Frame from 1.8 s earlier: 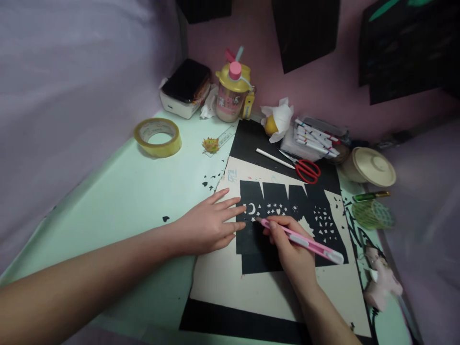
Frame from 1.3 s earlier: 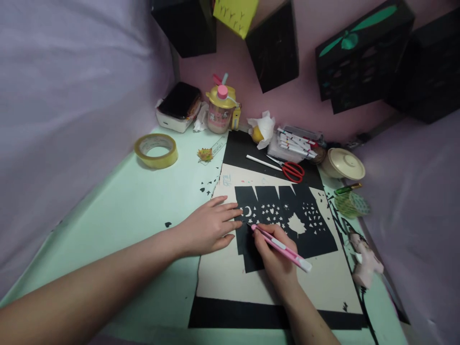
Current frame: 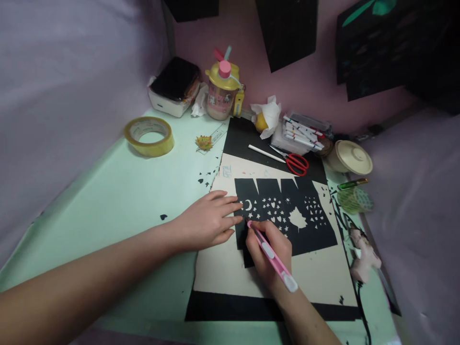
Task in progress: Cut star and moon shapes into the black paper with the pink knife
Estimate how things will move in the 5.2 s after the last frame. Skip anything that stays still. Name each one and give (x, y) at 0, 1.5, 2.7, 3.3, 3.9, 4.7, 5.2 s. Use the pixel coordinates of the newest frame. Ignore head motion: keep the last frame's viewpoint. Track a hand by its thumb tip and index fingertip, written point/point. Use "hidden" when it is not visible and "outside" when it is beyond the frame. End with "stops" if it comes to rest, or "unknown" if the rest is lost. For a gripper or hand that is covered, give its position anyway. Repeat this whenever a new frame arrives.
pink craft knife: (272, 255) (256, 271) (256, 271) (257, 272) (259, 274) (264, 269) (260, 273)
right hand: (252, 231)/(249, 232) (246, 233)/(244, 241) (246, 234)/(243, 242) (246, 235)/(243, 244) (247, 237)/(244, 250) (247, 234)/(246, 238) (246, 236)/(245, 248)

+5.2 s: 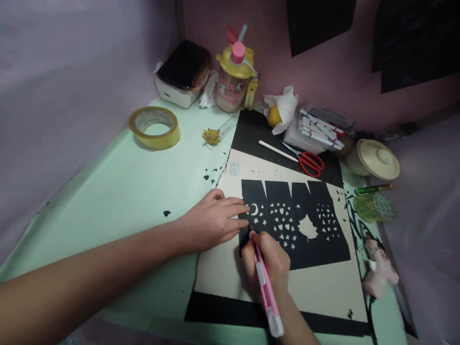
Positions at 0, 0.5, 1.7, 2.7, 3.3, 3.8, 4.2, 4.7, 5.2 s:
pink craft knife: (264, 282) (286, 275) (302, 241) (291, 255) (295, 259) (300, 274) (300, 247) (313, 254) (296, 268)
black paper with star cutouts: (294, 223) (293, 227) (294, 224) (295, 225) (295, 225) (297, 229) (274, 207) (259, 184) (261, 186)
left hand: (243, 226)/(246, 225) (241, 226)/(243, 224) (237, 238)/(248, 230) (238, 241)/(249, 232) (239, 250)/(252, 238) (238, 263)/(255, 248) (235, 266)/(252, 250) (236, 269)/(258, 239) (235, 257)/(246, 236)
right hand: (251, 240)/(250, 253) (261, 243)/(259, 237) (271, 225)/(266, 222) (266, 231)/(262, 228) (267, 236)/(263, 235) (272, 249)/(267, 248) (270, 241)/(265, 242) (279, 234)/(276, 230) (269, 244)/(264, 243)

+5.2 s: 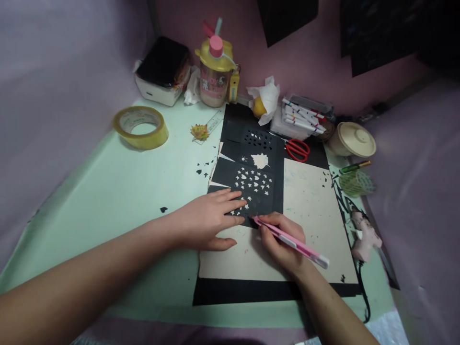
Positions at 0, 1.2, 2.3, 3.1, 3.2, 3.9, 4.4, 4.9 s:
pink craft knife: (290, 241) (293, 238) (287, 234) (288, 231) (288, 232) (287, 231) (288, 231) (298, 245)

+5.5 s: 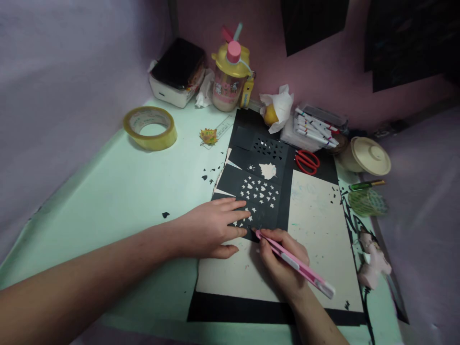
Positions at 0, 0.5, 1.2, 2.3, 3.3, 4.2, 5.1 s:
pink craft knife: (294, 262) (290, 261) (276, 281) (274, 283) (277, 286) (300, 275) (294, 264)
right hand: (265, 237)/(262, 236) (264, 238)/(259, 238) (257, 243)/(250, 242) (256, 245)/(251, 254) (257, 244)/(252, 251) (274, 243)/(270, 239) (265, 239)/(262, 236)

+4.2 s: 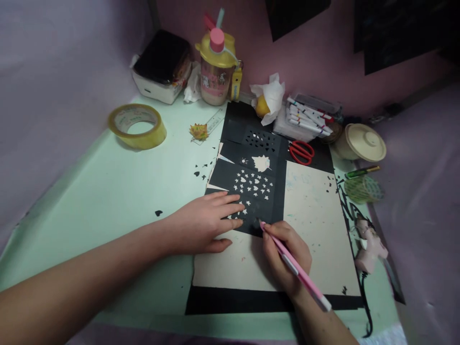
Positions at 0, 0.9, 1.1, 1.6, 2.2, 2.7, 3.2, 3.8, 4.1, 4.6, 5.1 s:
pink craft knife: (293, 265) (287, 254) (286, 250) (287, 223) (288, 221) (290, 260) (281, 268) (275, 270) (276, 269) (283, 263) (284, 265)
left hand: (228, 240)/(241, 225) (233, 235)/(241, 221) (233, 234)/(242, 221) (233, 231)/(241, 217) stops
right hand: (268, 234)/(262, 231) (259, 232)/(256, 229) (258, 231)/(255, 228) (257, 224)/(254, 219) (258, 221)/(255, 217) (263, 243)/(253, 237) (258, 242)/(248, 238) (256, 242)/(245, 236) (257, 240)/(246, 236) (259, 239)/(252, 236) (258, 240)/(253, 238)

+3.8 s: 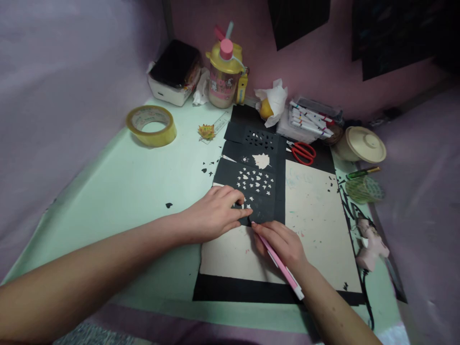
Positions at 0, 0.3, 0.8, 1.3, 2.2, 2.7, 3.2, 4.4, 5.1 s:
pink craft knife: (277, 260) (279, 259) (285, 253) (287, 254) (279, 257) (279, 258) (281, 256) (280, 258) (279, 262)
left hand: (240, 222)/(250, 212) (239, 223)/(250, 212) (238, 223)/(246, 219) (239, 223)/(249, 214) (239, 223)/(249, 213) (239, 223)/(249, 214) (239, 222)/(249, 216) (241, 219)/(246, 220) (243, 221)/(246, 220)

